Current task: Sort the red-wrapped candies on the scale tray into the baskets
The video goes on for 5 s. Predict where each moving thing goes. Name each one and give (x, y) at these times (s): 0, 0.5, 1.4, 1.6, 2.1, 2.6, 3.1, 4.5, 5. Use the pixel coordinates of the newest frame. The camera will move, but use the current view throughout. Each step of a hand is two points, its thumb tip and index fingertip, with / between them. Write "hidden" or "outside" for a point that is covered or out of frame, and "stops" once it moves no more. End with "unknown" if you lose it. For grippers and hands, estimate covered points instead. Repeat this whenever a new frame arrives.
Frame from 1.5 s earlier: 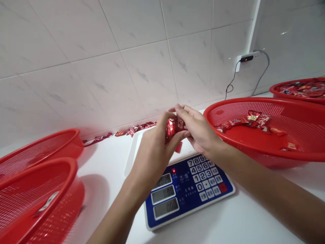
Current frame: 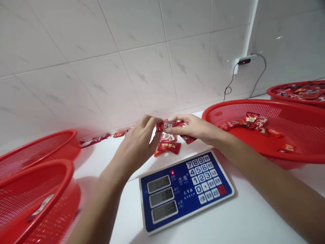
red plastic basket: (267, 133) (267, 133) (267, 133) (267, 133) (267, 133) (267, 133) (267, 133) (276, 134) (279, 133)
red candy with white label: (167, 127) (167, 125) (152, 146) stops
wide dark red candy packet: (188, 138) (190, 137) (181, 126) (173, 132) (161, 125) (165, 126) (163, 126) (170, 133) (170, 133)
left hand: (160, 130)/(162, 124) (162, 124)/(161, 136) (152, 127)/(155, 130) (169, 137)/(171, 144) (159, 124)/(160, 132) (160, 121)/(160, 139) (160, 126)/(154, 135) (134, 113)/(135, 117) (150, 119)/(149, 125)
right hand: (165, 133)/(165, 126) (168, 130)/(169, 129) (171, 120)/(167, 116) (164, 127)/(164, 118) (167, 128)/(169, 127) (167, 128)/(170, 128) (168, 123)/(161, 124) (235, 121)/(234, 117) unknown

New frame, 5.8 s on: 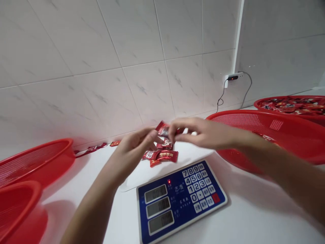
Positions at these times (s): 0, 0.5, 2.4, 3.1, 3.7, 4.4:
red plastic basket: (267, 141) (267, 141) (262, 139) (258, 144) stops
red candy with dark picture: (164, 129) (157, 150) stops
long shiny red candy packet: hidden hidden hidden (204, 122) (158, 140) (138, 124)
orange-red candy packet: hidden hidden hidden (208, 106) (175, 124) (170, 134)
left hand: (160, 131)/(164, 134) (155, 139)/(152, 139) (134, 124)/(139, 129) (145, 126)/(150, 130) (158, 142)/(156, 141) (142, 129)/(136, 126)
right hand: (176, 136)/(174, 144) (171, 127)/(170, 130) (226, 136)/(227, 128) (200, 114)/(199, 111) (167, 122)/(168, 125) (163, 140)/(160, 124)

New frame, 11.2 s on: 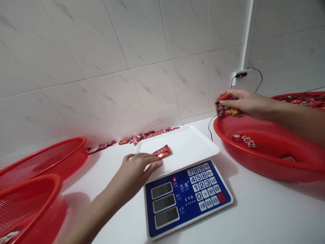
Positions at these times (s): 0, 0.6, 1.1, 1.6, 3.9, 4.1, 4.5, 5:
small bunch of red candies: (223, 106) (168, 146) (170, 150) stops
red and yellow candy: (234, 111) (186, 142) (187, 142) (184, 145) (188, 149) stops
orange wrapped candy: hidden hidden hidden hidden hidden hidden (167, 134) (167, 146)
red candy with white label: hidden hidden hidden hidden hidden (261, 132) (185, 137) (196, 139)
left hand: (159, 160)/(161, 164) (167, 143)/(167, 139) (165, 134)/(163, 133) (163, 132)/(162, 132) (152, 129)/(151, 130) (155, 131)/(155, 133) (159, 132)/(159, 134) (156, 131)/(156, 132)
right hand: (218, 104)/(216, 105) (172, 137)/(167, 136) (173, 137)/(170, 128) (177, 142)/(166, 126) (239, 133)/(237, 141) (228, 110)/(224, 120) (171, 131)/(167, 126) (178, 118)/(175, 119)

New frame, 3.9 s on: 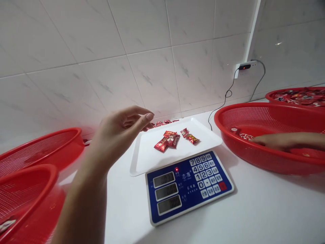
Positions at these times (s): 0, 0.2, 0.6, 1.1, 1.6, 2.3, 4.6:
orange wrapped candy: hidden hidden (171, 122) (170, 134) stops
dark red wrapped candy: hidden hidden hidden (191, 115) (179, 118) (187, 132) (187, 132)
red candy with white label: hidden (268, 121) (190, 127) (205, 126) (206, 133) (192, 124) (178, 139)
left hand: (156, 116)/(154, 118) (160, 118)/(158, 121) (163, 120)/(162, 122) (160, 118)/(159, 120) (163, 116)/(161, 120) (163, 117)/(161, 121) (165, 125)/(165, 128)
right hand: (241, 124)/(238, 133) (232, 101)/(227, 112) (173, 121)/(169, 116) (182, 107)/(178, 108) (178, 121)/(175, 119) (188, 116)/(181, 104) unknown

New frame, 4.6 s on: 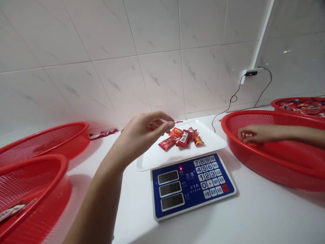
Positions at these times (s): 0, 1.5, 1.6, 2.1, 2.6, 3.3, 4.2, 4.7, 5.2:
long shiny red candy packet: (167, 143) (167, 143) (167, 143) (167, 143) (167, 143) (167, 143) (179, 133) (177, 123) hidden
red candy with white label: (184, 138) (184, 138) (184, 138) (184, 138) (184, 138) (184, 138) (191, 129) (194, 128) (196, 129)
small red and gold candy: hidden (176, 125) (174, 122) (167, 135) (167, 135) hidden hidden hidden hidden
left hand: (176, 123)/(174, 126) (173, 125)/(171, 127) (171, 124)/(169, 126) (170, 126)/(168, 128) (171, 126)/(168, 128) (187, 127)/(174, 112) (186, 135)/(181, 135) (184, 126)/(176, 133) unknown

